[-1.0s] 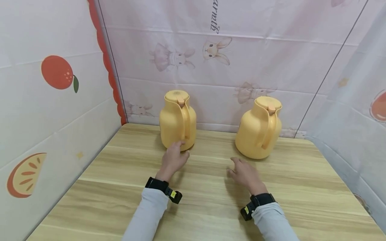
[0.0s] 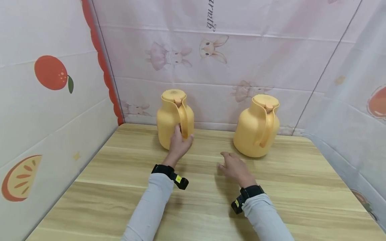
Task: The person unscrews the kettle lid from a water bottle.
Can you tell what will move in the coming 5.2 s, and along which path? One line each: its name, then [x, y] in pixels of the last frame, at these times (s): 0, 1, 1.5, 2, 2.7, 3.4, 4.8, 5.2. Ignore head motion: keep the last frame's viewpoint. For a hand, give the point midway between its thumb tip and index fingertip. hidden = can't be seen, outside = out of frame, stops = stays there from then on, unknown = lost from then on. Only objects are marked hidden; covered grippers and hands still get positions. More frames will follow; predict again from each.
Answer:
yellow thermos kettle: [176, 123] [178, 125] [181, 130] [184, 134] [188, 139] [195, 145] [211, 157] [213, 158]
yellow kettle lid: [174, 95] [177, 97] [180, 100] [183, 104] [187, 108] [196, 113] [216, 125] [218, 126]
left hand: [184, 128] [175, 129] [170, 132] [170, 137] [171, 142] [176, 152] [185, 160] [186, 161]
right hand: [216, 159] [215, 160] [213, 163] [214, 166] [217, 167] [221, 170] [232, 176] [235, 175]

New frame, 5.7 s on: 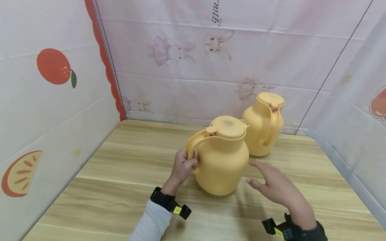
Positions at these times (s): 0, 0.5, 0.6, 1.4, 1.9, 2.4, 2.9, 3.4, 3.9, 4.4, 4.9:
right hand: [245, 170] [249, 167] [249, 167] [255, 149] [249, 142] [242, 137] [235, 132] [224, 130] [216, 128] stops

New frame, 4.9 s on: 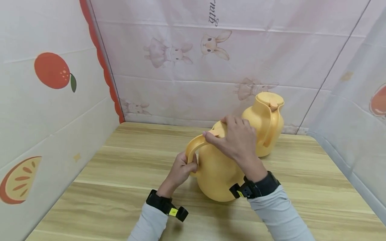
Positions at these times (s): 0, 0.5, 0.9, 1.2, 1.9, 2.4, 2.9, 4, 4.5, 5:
right hand: [211, 129] [211, 131] [211, 131] [211, 130] [211, 132] [211, 134] [212, 135] [220, 141] [231, 144] [241, 144]

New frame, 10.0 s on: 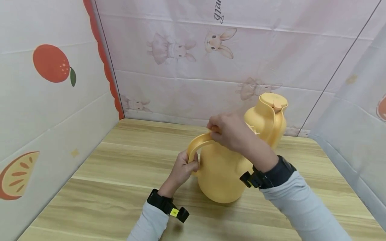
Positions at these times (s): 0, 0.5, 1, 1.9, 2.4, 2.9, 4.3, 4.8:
right hand: [208, 132] [209, 134] [211, 139] [216, 141] [225, 146] [232, 147] [255, 136] [255, 137]

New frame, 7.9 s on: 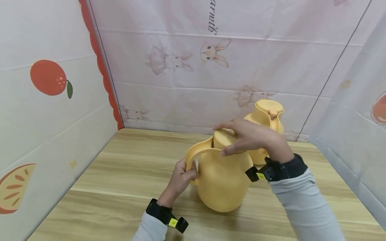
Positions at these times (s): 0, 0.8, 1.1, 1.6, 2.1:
right hand: [215, 142] [215, 142] [215, 142] [216, 140] [221, 132]

